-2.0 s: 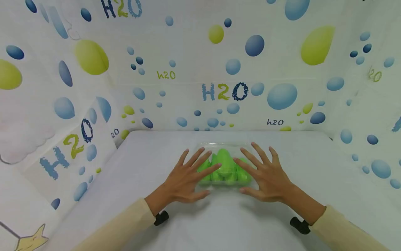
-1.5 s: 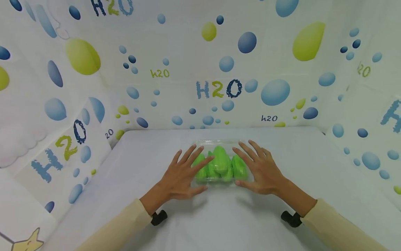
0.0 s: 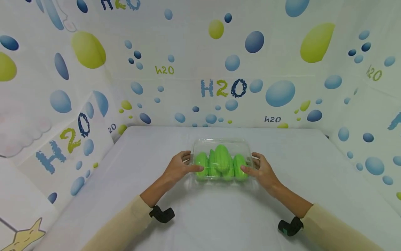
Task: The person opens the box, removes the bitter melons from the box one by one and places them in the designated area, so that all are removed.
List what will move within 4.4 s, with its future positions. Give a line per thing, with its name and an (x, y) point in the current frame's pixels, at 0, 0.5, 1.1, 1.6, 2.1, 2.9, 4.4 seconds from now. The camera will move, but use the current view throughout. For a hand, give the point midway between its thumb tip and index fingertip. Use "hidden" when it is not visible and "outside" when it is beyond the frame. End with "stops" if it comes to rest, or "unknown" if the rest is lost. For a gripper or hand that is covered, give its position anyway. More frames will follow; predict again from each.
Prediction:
left hand: (192, 158) (191, 163) (191, 167) (190, 171) (189, 174) (188, 170) (189, 142)
right hand: (242, 159) (240, 164) (239, 168) (242, 176) (245, 178) (240, 164) (240, 124)

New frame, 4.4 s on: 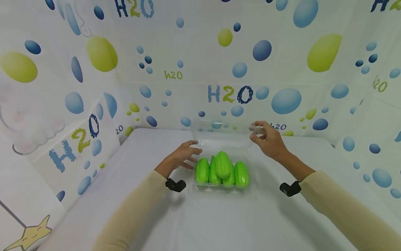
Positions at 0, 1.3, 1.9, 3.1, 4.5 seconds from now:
green bitter melon: (223, 165) (223, 165) (223, 165) (223, 165) (224, 178)
left hand: (194, 146) (195, 152) (194, 155) (189, 150) (198, 152)
right hand: (246, 130) (248, 135) (246, 144) (249, 148) (216, 163)

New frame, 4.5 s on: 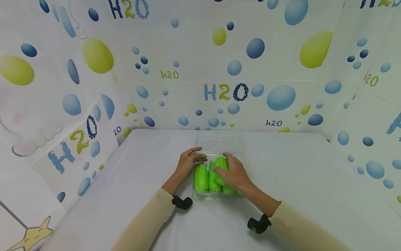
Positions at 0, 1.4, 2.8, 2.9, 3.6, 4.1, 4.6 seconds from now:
clear plastic clamshell box: (219, 172) (216, 171) (208, 169) stops
green bitter melon: (221, 171) (225, 160) (248, 159) (248, 160) (244, 162) stops
left hand: (196, 151) (191, 149) (183, 147) stops
right hand: (214, 160) (217, 153) (242, 150) (242, 150) (239, 152) (239, 153) (246, 151)

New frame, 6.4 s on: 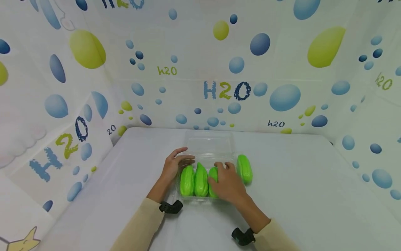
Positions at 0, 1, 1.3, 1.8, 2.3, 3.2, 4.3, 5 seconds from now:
green bitter melon: (214, 182) (214, 180) (213, 178) (216, 171) (215, 165) (228, 160) (250, 157) (254, 160)
right hand: (207, 170) (208, 169) (207, 167) (210, 161) (211, 154) (225, 148) (245, 146) (251, 149)

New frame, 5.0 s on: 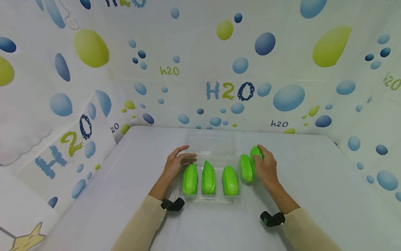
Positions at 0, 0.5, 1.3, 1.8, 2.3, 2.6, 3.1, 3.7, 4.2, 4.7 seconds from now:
green bitter melon: (257, 161) (257, 164) (259, 167) (260, 168) stops
right hand: (253, 149) (254, 151) (255, 155) (255, 155) (257, 153) (259, 149) (256, 146) (246, 143) (237, 143) (226, 146)

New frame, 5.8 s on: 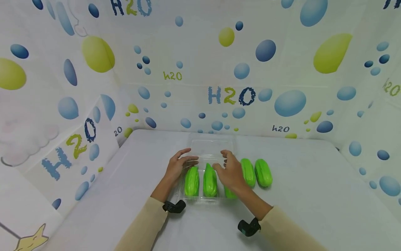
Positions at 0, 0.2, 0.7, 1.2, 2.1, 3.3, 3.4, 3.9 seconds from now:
right hand: (213, 157) (211, 159) (206, 162) (205, 165) (201, 170) (200, 174) stops

